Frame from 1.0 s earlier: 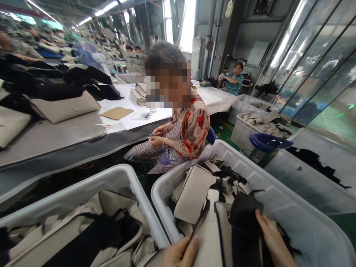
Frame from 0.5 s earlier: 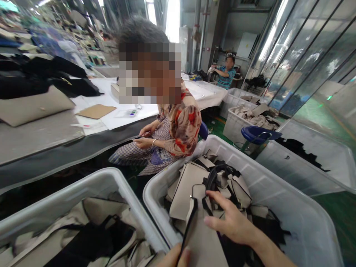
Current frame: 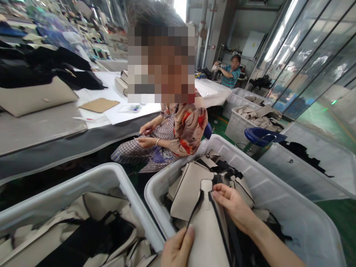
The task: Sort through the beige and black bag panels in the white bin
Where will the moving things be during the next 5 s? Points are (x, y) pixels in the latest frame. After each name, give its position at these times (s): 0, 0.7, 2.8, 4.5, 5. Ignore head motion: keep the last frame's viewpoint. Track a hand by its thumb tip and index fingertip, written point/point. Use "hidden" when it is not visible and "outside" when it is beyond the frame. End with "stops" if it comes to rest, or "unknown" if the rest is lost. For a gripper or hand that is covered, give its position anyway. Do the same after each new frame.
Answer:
beige and black bag with buckle strap: (209, 234) (194, 193) (175, 209) (174, 233) (174, 232)
left hand: (193, 223)/(194, 240) (187, 178)/(187, 172) (169, 190)/(170, 197) unknown
right hand: (214, 194)/(211, 192) (195, 173)/(193, 171) (177, 191)/(172, 194) (171, 208)/(171, 208) (175, 209)/(171, 210)

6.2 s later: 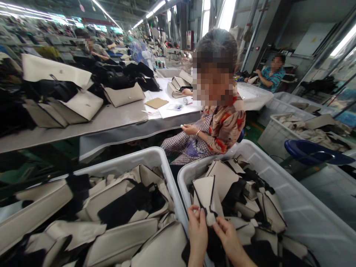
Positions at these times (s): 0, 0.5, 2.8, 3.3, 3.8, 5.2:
beige and black bag with buckle strap: (209, 215) (213, 215) (189, 196) (195, 157) stops
beige and black bag with tapered side panel: hidden hidden hidden (204, 234) (225, 254) outside
left hand: (202, 210)/(200, 210) (211, 215)/(211, 212) unknown
right hand: (213, 223)/(212, 230) (217, 218)/(211, 217) (203, 200)/(199, 208) (224, 245)/(213, 220) (255, 264)/(240, 234) outside

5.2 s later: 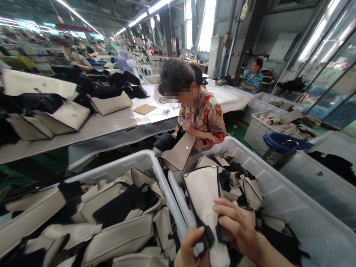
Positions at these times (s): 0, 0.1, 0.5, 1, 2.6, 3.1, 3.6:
beige and black bag with tapered side panel: (207, 208) (203, 199) (197, 170) (196, 171) (190, 180) (193, 180) (193, 180)
right hand: (226, 230)/(219, 226) (218, 212)/(213, 209) (211, 176)/(209, 177) (199, 172)/(198, 181) unknown

